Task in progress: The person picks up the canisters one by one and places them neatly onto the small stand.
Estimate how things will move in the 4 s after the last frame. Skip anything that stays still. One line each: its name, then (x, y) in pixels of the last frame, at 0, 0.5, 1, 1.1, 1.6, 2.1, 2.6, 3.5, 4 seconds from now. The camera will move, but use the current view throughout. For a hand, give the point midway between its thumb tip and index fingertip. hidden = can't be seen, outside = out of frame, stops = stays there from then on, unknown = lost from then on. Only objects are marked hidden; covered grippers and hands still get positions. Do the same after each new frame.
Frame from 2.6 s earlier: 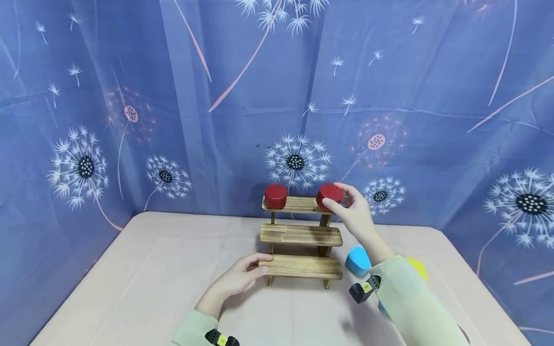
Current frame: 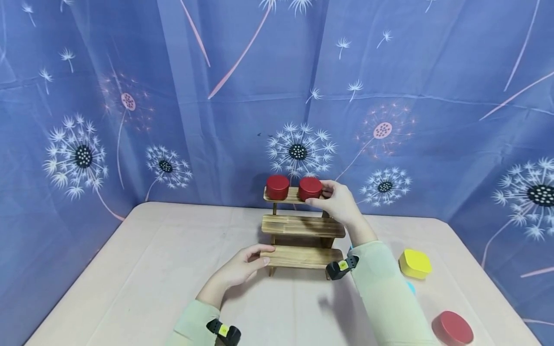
right hand: (312, 193) (311, 191) (308, 191) (307, 191) (308, 189) (311, 188) (316, 191) (335, 209) (346, 219)

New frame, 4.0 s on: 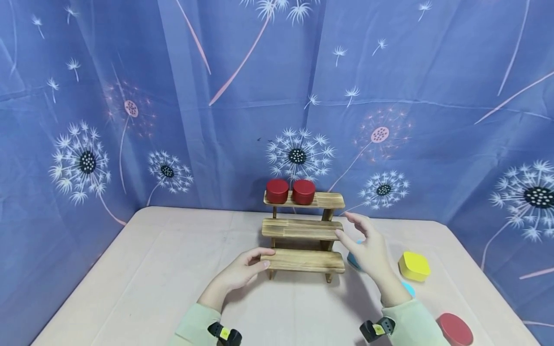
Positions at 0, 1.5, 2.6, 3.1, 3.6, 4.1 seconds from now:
right hand: (345, 222) (387, 246) (416, 259) (427, 266) (433, 279) (442, 291)

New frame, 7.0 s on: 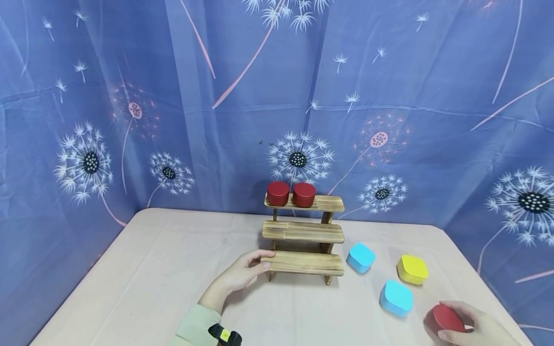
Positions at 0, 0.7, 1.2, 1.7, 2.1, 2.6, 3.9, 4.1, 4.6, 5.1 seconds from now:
round red canister: hidden (437, 301) (431, 288) (422, 277) (415, 268) (404, 257) (386, 235) (384, 233) (377, 223) (366, 216)

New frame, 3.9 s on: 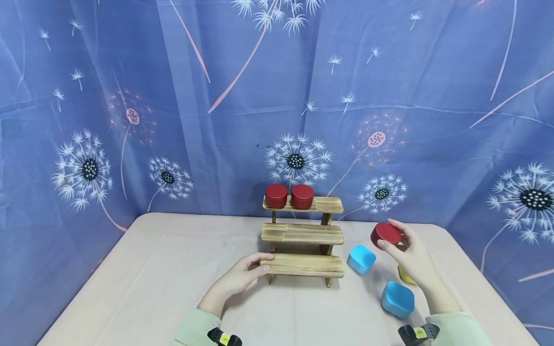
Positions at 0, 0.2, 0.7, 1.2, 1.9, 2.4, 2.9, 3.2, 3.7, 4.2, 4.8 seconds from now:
round red canister: (385, 235) (383, 233) (376, 223) (365, 217) (354, 212) (347, 207) (341, 205) (338, 203) (335, 200) stops
right hand: (387, 231) (384, 227) (378, 218) (367, 213) (357, 207) (349, 201) (344, 200) (342, 200) (337, 202) stops

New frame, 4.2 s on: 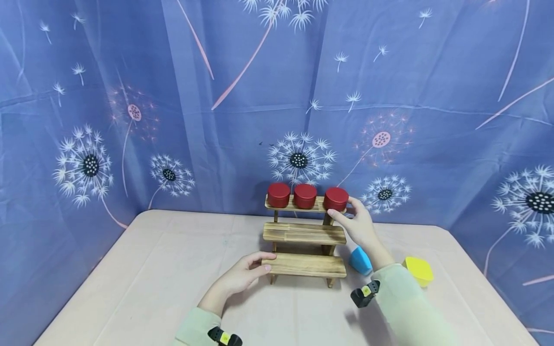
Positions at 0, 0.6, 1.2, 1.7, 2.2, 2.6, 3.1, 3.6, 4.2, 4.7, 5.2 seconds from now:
right hand: (337, 204) (336, 202) (336, 201) (342, 207) (355, 222) (364, 232) (370, 241) (365, 243) (368, 245) (368, 248) (366, 252)

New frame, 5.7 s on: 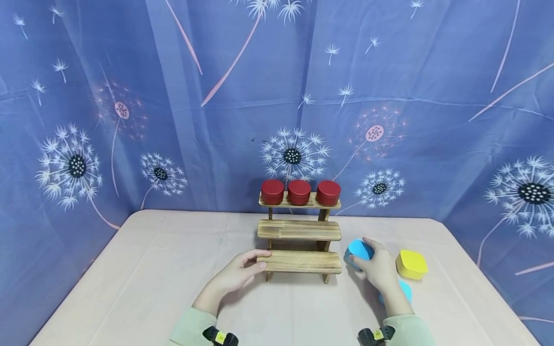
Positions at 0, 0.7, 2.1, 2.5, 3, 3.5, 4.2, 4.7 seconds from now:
square light blue canister: (358, 254) (357, 252) (361, 245) (363, 244) (362, 241) (359, 237) (349, 233) (341, 232)
right hand: (361, 247) (359, 244) (361, 239) (363, 238) (364, 235) (364, 232) (355, 229) (348, 226)

